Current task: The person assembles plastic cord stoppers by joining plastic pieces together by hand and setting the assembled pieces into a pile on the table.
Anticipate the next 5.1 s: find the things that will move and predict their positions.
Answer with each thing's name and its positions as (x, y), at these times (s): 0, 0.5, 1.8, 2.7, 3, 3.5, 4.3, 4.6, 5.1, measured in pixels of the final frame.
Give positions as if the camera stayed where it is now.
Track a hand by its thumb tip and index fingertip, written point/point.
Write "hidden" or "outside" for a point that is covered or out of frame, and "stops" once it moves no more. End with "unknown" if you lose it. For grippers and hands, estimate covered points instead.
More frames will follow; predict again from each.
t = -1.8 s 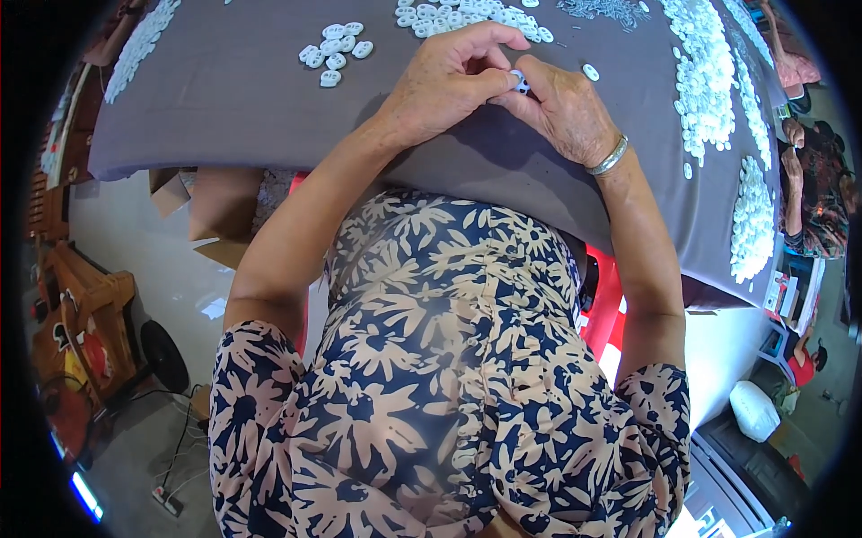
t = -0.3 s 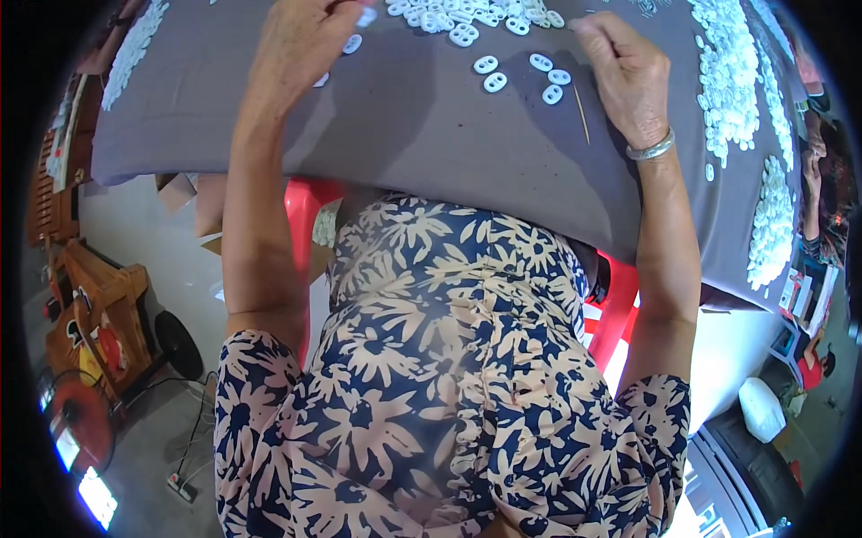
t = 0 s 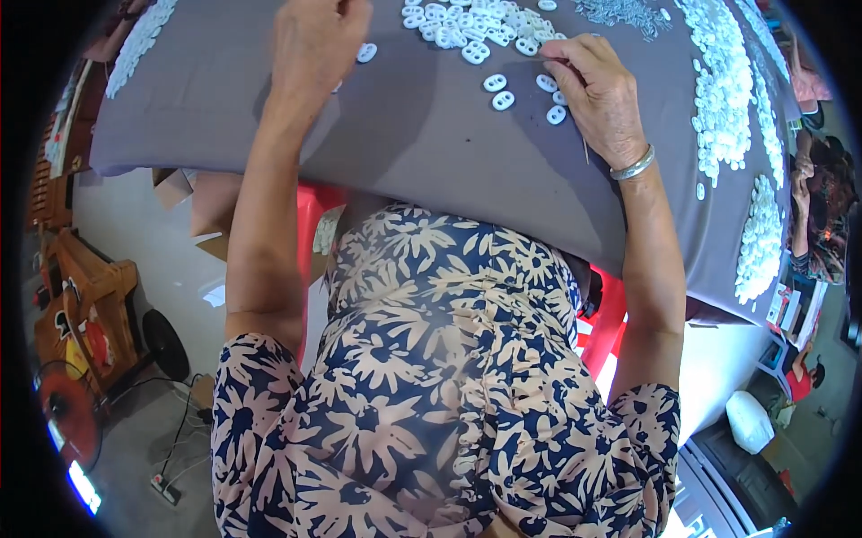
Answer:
white oval plastic piece: (556, 39) hidden (526, 56) (522, 68) (522, 66) (526, 72) (520, 73) (518, 67) hidden
left hand: outside (425, 25)/(431, 13) (514, 76)/(519, 29) (518, 71)/(533, 32) (506, 67)/(522, 38) (516, 76)/(533, 48) (507, 73)/(513, 33) (509, 72)/(514, 37) (480, 48)/(492, 5)
right hand: (551, 62)/(546, 47) (548, 66)/(534, 45) (534, 63)/(526, 50) (536, 64)/(524, 57) (529, 74)/(528, 64) (528, 73)/(538, 56) (536, 64)/(527, 66) (533, 59)/(524, 62) (618, 46)/(611, 41)

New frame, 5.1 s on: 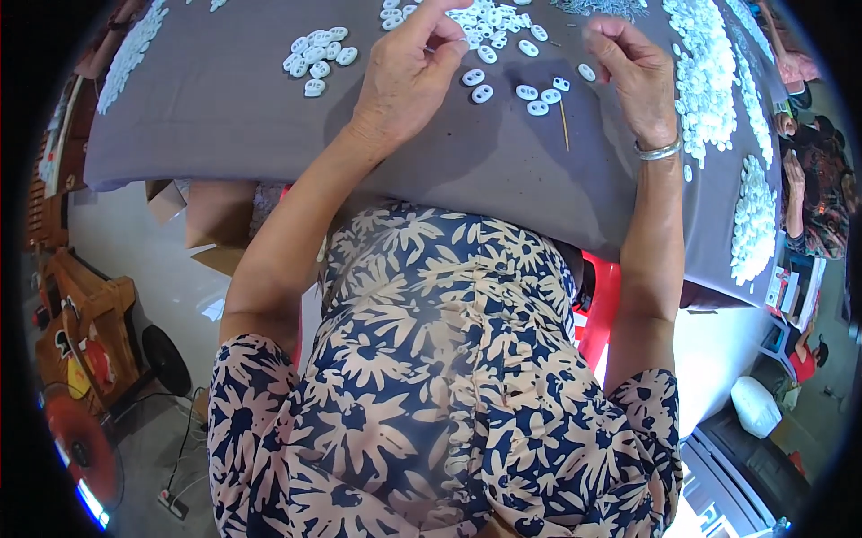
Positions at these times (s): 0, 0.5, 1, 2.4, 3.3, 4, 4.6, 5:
left hand: (456, 44)/(465, 2) (450, 45)/(460, 4) (458, 51)/(464, 11) (474, 60)/(480, 24) (477, 67)/(487, 22) (480, 68)/(487, 25) (473, 61)/(475, 16) (473, 58)/(477, 16)
right hand: (593, 33)/(586, 29) (579, 70)/(576, 64) (572, 71)/(570, 64) (520, 35)/(515, 33) (501, 51)/(490, 46) (498, 57)/(488, 50) stops

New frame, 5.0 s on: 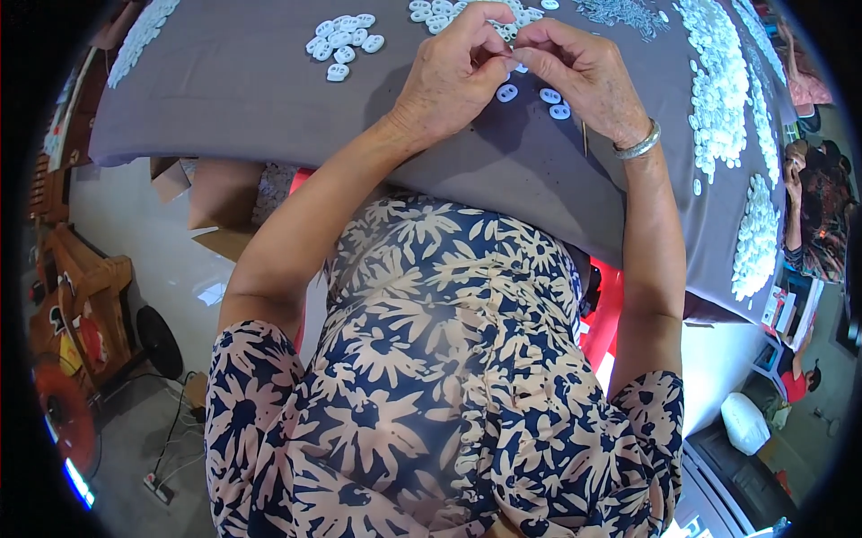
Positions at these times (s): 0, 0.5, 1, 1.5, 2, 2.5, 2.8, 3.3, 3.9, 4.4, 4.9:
white oval two-hole plastic piece: (583, 91) (583, 91) (583, 91) (583, 91) (583, 91) (572, 100) (573, 97) (578, 92) (590, 83) (530, 40) (524, 45)
left hand: (502, 57)/(510, 16) (508, 52)/(516, 17) (506, 60)/(510, 26) (513, 54)/(521, 20) (502, 59)/(507, 24) (504, 60)/(509, 28) (504, 61)/(509, 30) (502, 59)/(511, 26) (512, 64)/(516, 33) (512, 67)/(518, 33) (508, 67)/(509, 25)
right hand: (522, 54)/(519, 48) (598, 38)/(591, 40) (600, 87)/(596, 79) (595, 78)/(595, 69) (590, 89)/(587, 79) (578, 104)/(574, 90) (578, 101)/(576, 88) (579, 93)/(577, 83) (597, 80)/(592, 63) (544, 39)/(528, 30) (538, 46)/(521, 37)

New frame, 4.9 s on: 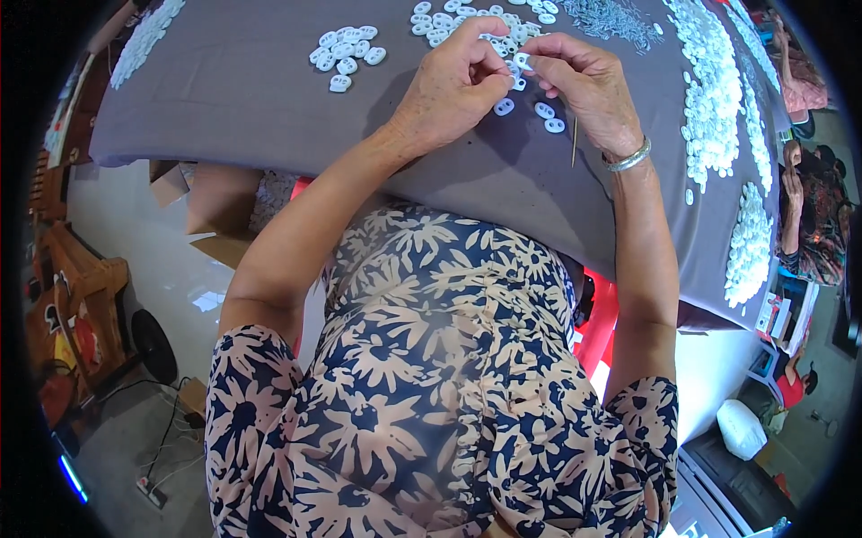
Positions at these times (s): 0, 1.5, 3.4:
white oval plastic piece: (512, 74) (520, 78) (426, 40)
white oval two-hole plastic piece: (523, 61) (521, 77) (425, 40)
left hand: (506, 81)/(508, 39) (514, 73)/(520, 46) (433, 33)/(436, 35)
right hand: (535, 60)/(519, 51) (514, 89)/(516, 68) (593, 47)/(594, 69)

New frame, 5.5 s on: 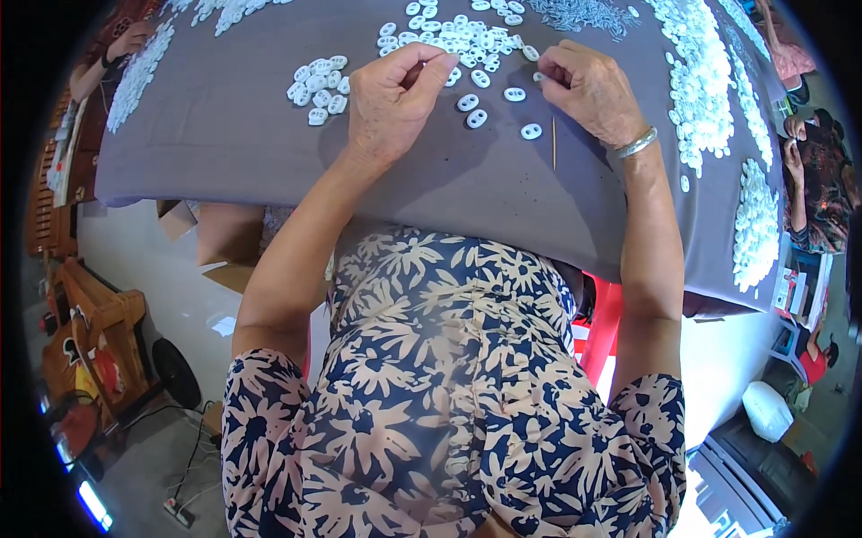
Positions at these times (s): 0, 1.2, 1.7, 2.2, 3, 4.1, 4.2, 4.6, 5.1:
white oval plastic piece: hidden (490, 104) (495, 93) (489, 97) (458, 79) (491, 75) stops
left hand: (449, 62)/(447, 64) (484, 100)/(486, 60) (488, 96)/(488, 59) (489, 90)/(493, 65) (457, 87)/(452, 65) (485, 86)/(486, 71) stops
right hand: (545, 79)/(547, 69) (517, 91)/(519, 89) (510, 97)/(498, 86) (499, 96)/(499, 92) (601, 180)/(617, 187) (441, 145)/(461, 137) (436, 145)/(454, 136) (416, 140)/(433, 130) (421, 122)/(434, 112)

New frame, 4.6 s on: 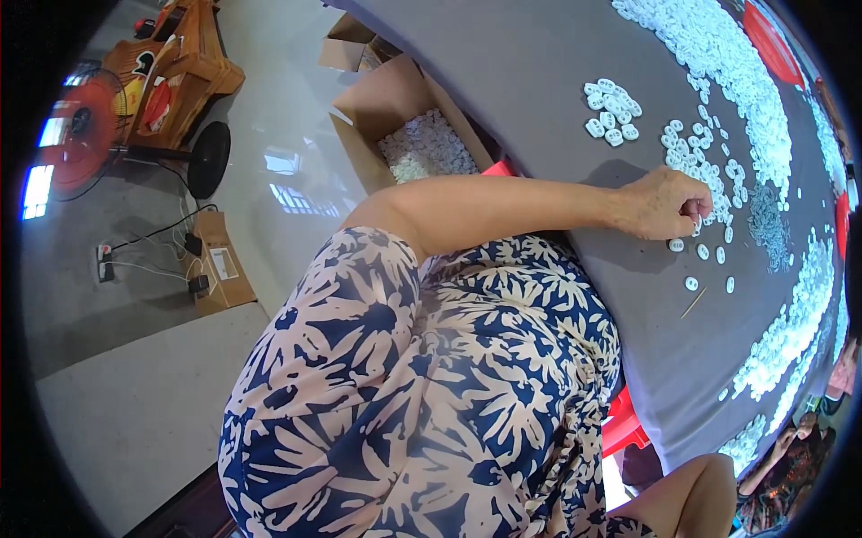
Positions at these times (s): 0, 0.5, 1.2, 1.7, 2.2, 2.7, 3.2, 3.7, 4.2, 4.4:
white oval plastic piece: (698, 222) (699, 227) (707, 237) (692, 236) (688, 232) (694, 226) stops
left hand: (688, 224)/(694, 219) (691, 229)/(697, 223) (702, 236)/(712, 216) (686, 235)/(702, 222) (687, 234)/(698, 219) (691, 230)/(701, 213) (688, 226)/(701, 209) (687, 228)/(704, 207) (688, 228)/(700, 209) (687, 224)/(695, 203)
right hand: (667, 237)/(674, 240) (688, 238)/(694, 238) (706, 248)/(706, 242) (691, 247)/(690, 246) (742, 242)/(745, 239) (732, 228)/(727, 228) (709, 223)/(703, 217) (706, 223)/(700, 217) (701, 223)/(695, 217) (697, 221)/(692, 219)

